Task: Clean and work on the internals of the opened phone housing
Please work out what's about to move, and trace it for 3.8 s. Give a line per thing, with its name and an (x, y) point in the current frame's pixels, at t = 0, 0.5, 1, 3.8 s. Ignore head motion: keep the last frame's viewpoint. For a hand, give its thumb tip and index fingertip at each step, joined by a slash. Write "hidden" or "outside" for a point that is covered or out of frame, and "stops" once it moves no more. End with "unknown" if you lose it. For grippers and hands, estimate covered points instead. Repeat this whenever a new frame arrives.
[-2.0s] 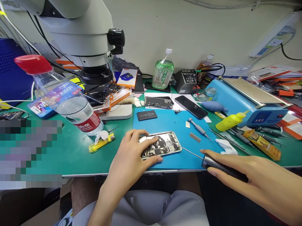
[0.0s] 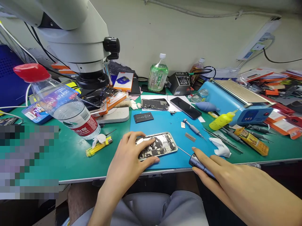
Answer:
black electric rotary tool with thin metal shaft: (202, 167) (201, 166) hidden (197, 221)
left hand: (153, 155)/(154, 140) (153, 155)/(154, 140) (153, 153)/(155, 139) (158, 203)/(161, 211)
right hand: (202, 170)/(191, 158) (202, 169)/(191, 158) (211, 160)/(200, 150) unknown

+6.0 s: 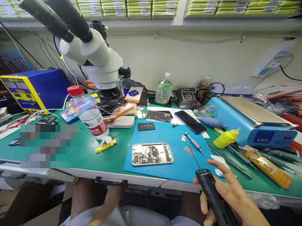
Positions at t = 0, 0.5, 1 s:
black electric rotary tool with thin metal shaft: (213, 194) (206, 166) (211, 172)
right hand: (214, 173)/(206, 159) (214, 159)/(201, 149) (209, 172)/(207, 148)

